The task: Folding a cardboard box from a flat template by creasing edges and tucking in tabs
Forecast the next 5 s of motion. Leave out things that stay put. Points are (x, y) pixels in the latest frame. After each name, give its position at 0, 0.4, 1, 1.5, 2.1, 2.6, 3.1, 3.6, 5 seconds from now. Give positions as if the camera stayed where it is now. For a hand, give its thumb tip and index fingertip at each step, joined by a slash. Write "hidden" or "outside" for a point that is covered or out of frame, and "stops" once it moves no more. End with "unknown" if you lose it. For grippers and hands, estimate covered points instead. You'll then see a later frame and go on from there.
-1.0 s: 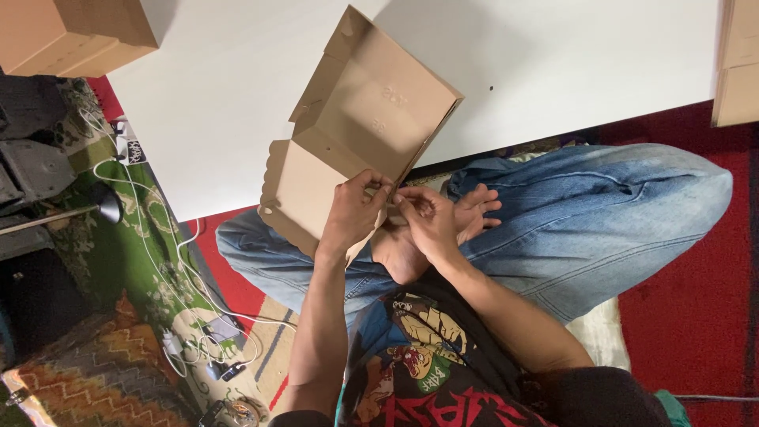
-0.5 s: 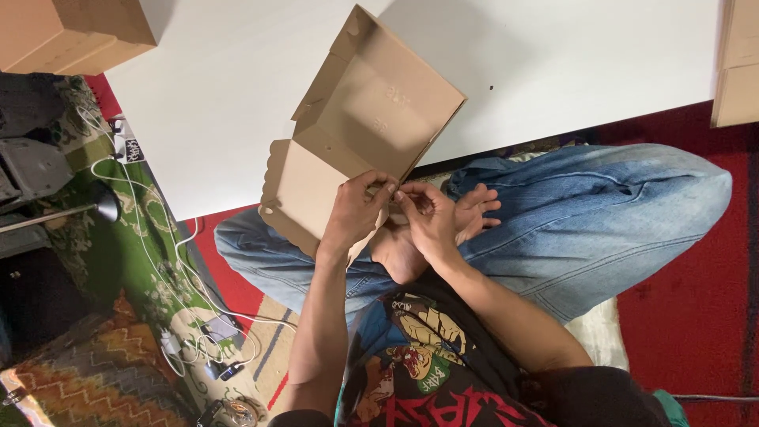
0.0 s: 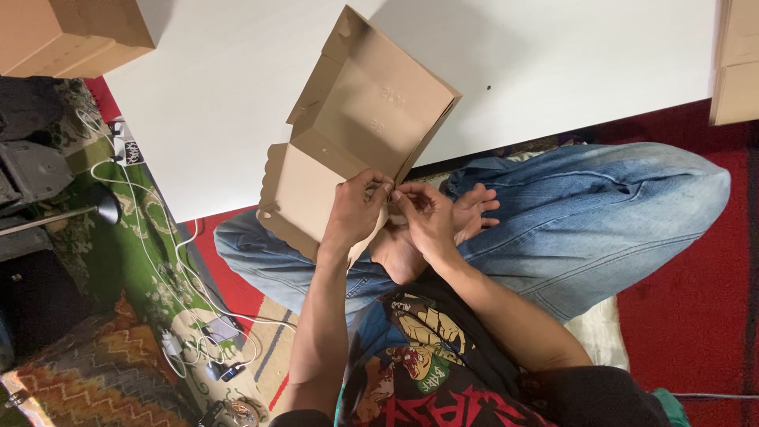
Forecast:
brown cardboard box with hinged lid: (347, 149) (348, 150) (348, 151) (344, 152) (348, 154) (328, 140) (325, 117) (363, 94) (383, 93)
left hand: (388, 185)/(394, 183) (388, 183)/(394, 179) (389, 188)/(387, 171) (357, 186)/(354, 169) (264, 194)/(262, 186) (280, 213)/(279, 203) (337, 218)/(332, 205) (325, 197)/(311, 182) (396, 162)/(398, 156)
right hand: (391, 192)/(396, 188) (396, 191)/(398, 186) (393, 187)/(398, 182) (394, 179)/(404, 181) (393, 178)/(407, 181) (388, 207)/(413, 169) (348, 250)/(339, 228) (428, 204)/(414, 200) (399, 170)/(404, 161)

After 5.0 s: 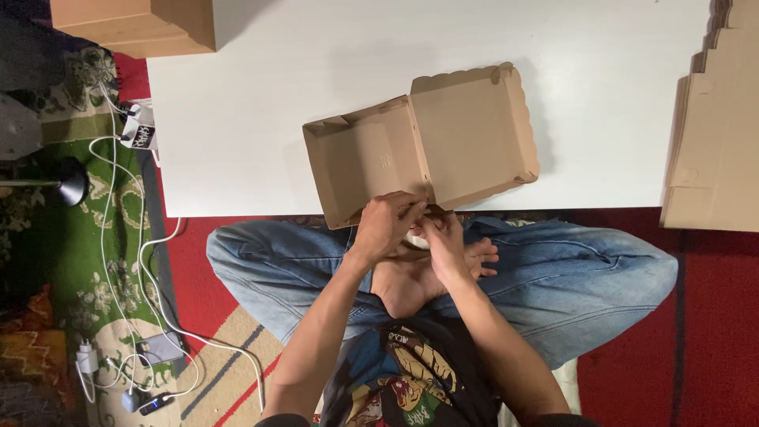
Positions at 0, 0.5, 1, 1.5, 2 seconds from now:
brown cardboard box with hinged lid: (422, 147) (412, 149) (410, 149) (406, 152) (404, 157)
left hand: (425, 205)/(425, 201) (406, 207)/(409, 204) (401, 209)/(408, 204) (400, 214)/(405, 206) (396, 218)/(400, 210)
right hand: (417, 214)/(422, 208) (404, 219)/(408, 218) (410, 219)/(413, 221) (406, 217)/(413, 224) (405, 226)/(411, 233)

